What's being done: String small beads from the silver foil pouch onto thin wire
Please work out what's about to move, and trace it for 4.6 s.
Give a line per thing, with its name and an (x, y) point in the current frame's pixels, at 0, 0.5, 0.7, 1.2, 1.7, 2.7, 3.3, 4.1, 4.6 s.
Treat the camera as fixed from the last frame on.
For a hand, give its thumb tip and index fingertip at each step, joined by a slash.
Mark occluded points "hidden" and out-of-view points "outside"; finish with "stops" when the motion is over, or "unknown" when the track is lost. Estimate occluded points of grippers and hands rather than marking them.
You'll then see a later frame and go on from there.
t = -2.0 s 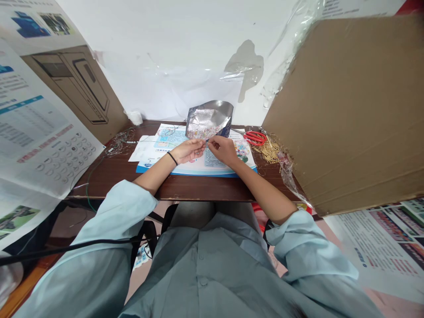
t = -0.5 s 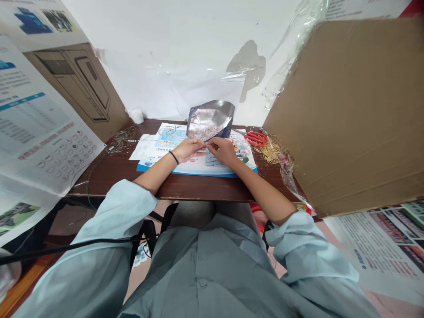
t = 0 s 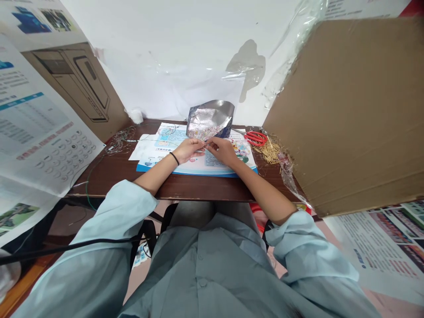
thin beading wire: (205, 143) (205, 143) (203, 142) (200, 141) (195, 138) (198, 140) (207, 140) (202, 145) (206, 141)
left hand: (207, 144)/(204, 146) (206, 141)/(201, 143) (195, 135)/(192, 135) (180, 128)/(177, 127) (172, 127)/(170, 129) (168, 129)/(165, 129) (195, 136)/(192, 137) (197, 137)/(194, 140) (206, 142)/(204, 145)
right hand: (207, 147)/(206, 146) (209, 147)/(207, 148) (210, 147)/(208, 149) (212, 147)/(210, 148) (219, 145)/(217, 147) (231, 148)/(228, 148) (229, 145)/(220, 141) (208, 145)/(210, 156) (208, 141)/(208, 146)

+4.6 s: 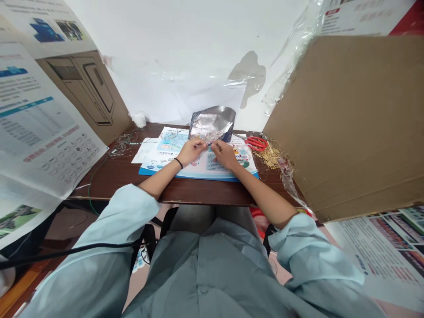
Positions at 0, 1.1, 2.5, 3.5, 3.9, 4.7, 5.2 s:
thin beading wire: (209, 145) (206, 149) (204, 153) (213, 143) stops
left hand: (208, 146)/(206, 149) (198, 145)/(204, 144) (208, 136)/(209, 140) (211, 145)/(211, 141) stops
right hand: (210, 145)/(211, 149) (209, 151)/(210, 155) (206, 155)/(204, 158) (213, 145)/(212, 147) (217, 144)/(215, 146) stops

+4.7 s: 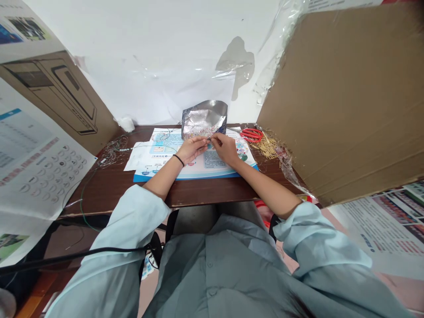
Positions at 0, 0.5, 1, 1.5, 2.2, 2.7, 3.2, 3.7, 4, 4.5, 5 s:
thin beading wire: (209, 140) (209, 140) (209, 141) (208, 142) (208, 141) (208, 141) (208, 141) (208, 140) (200, 137) (190, 135) (188, 134)
left hand: (208, 141)/(207, 139) (209, 141)/(207, 140) (209, 141)/(206, 140) (210, 141)/(206, 141) (210, 142)/(206, 141) (211, 142)/(207, 142) (211, 140)/(207, 143) (207, 135)/(204, 140) (180, 128)/(182, 130) (153, 124)/(157, 122) (149, 119)/(152, 118)
right hand: (213, 140)/(210, 141) (212, 140)/(210, 143) (211, 142)/(210, 145) (211, 143)/(211, 146) (212, 143)/(211, 146) (211, 143)/(210, 145) (209, 144)/(207, 142) (211, 142)/(210, 143) (216, 140)/(214, 141) (219, 141)/(217, 142) (221, 144)/(219, 146)

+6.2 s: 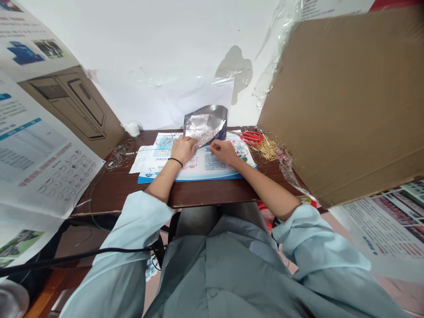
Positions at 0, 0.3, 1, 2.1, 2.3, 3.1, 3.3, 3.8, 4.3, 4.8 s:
left hand: (196, 144)/(198, 144) (198, 148)/(198, 151) (194, 147)/(198, 150) (207, 148)/(207, 144) stops

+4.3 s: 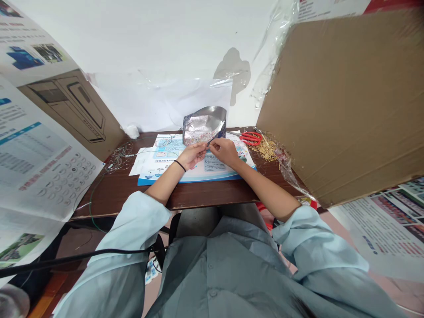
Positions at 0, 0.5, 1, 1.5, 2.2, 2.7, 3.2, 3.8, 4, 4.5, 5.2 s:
thin beading wire: (207, 146) (207, 146) (208, 146) (207, 146) (208, 146) (208, 147) (208, 146) (208, 145) (208, 145) (206, 146) (200, 139)
left hand: (207, 146)/(206, 145) (208, 146)/(206, 146) (207, 146)/(205, 145) (209, 147)/(206, 145) (208, 146)/(205, 145) (207, 146)/(206, 145) (208, 146)/(206, 145) (208, 145)/(207, 147) (209, 145)/(207, 147) (209, 144)/(207, 150) (176, 134)/(176, 135)
right hand: (211, 146)/(210, 149) (211, 147)/(210, 150) (211, 147)/(211, 150) (210, 148)/(210, 150) (212, 146)/(212, 150) (212, 146)/(212, 150) (211, 147)/(211, 150) (211, 146)/(210, 149) (211, 146)/(209, 148) (208, 149)/(206, 148) (216, 140)/(218, 143)

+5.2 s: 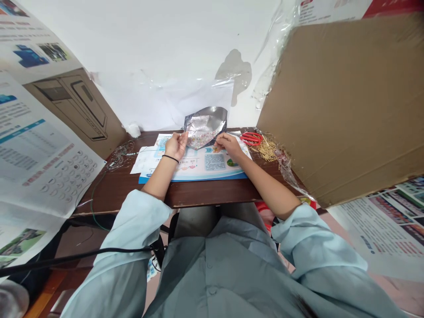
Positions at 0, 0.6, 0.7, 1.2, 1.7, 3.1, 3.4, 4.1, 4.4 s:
thin beading wire: (201, 139) (192, 141) (192, 140) (209, 145) (207, 146) (208, 148) (208, 147) stops
left hand: (177, 133)/(177, 134) (151, 133)/(154, 132) (154, 132)/(155, 131) (208, 146)/(207, 149) (197, 140)/(198, 144) (197, 151)/(202, 152) (200, 149)/(201, 150) (208, 147)/(208, 144) (209, 147)/(208, 144)
right hand: (217, 140)/(219, 143) (221, 146)/(222, 147) (220, 148)/(222, 150) (212, 142)/(211, 148) (211, 146)/(211, 149) (211, 148)/(212, 151) (212, 147)/(213, 150) (212, 143)/(212, 147) (212, 143)/(212, 147)

